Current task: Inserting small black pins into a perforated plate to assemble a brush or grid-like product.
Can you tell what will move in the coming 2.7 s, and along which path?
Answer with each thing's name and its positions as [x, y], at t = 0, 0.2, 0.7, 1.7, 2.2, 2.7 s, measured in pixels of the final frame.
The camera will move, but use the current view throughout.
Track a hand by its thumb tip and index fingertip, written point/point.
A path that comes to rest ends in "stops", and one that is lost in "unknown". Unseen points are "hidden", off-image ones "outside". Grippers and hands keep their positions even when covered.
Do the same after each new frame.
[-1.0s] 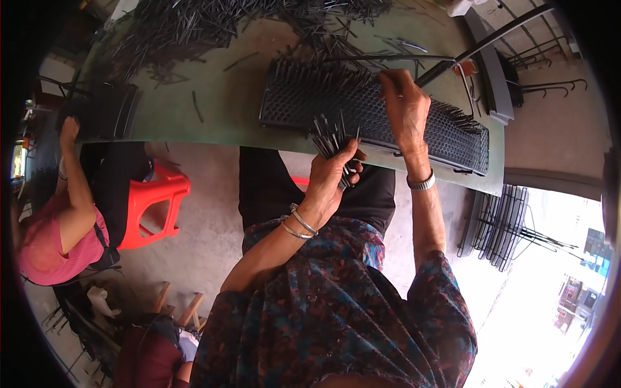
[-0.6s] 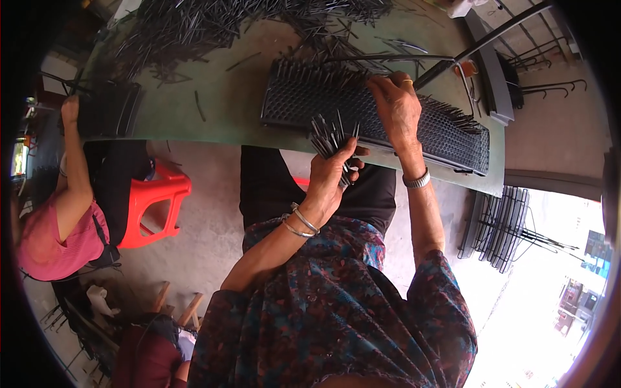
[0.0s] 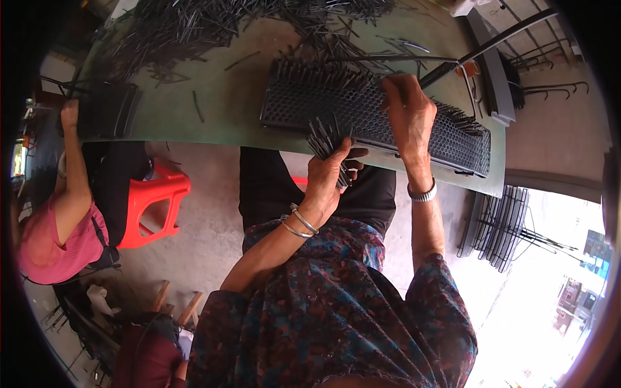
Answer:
bundle of small black pins: [329, 145] [332, 145] [335, 147] [338, 150] [342, 148] [344, 147]
left hand: [348, 138]/[353, 144] [350, 139]/[354, 148] [352, 140]/[357, 151] [351, 143]/[359, 149] [355, 144]/[363, 150] [358, 142]/[364, 151]
right hand: [388, 85]/[388, 83] [378, 76]/[381, 72] [365, 76]/[367, 70] [411, 82]/[411, 80] [393, 76]/[395, 72] [389, 111]/[386, 108]

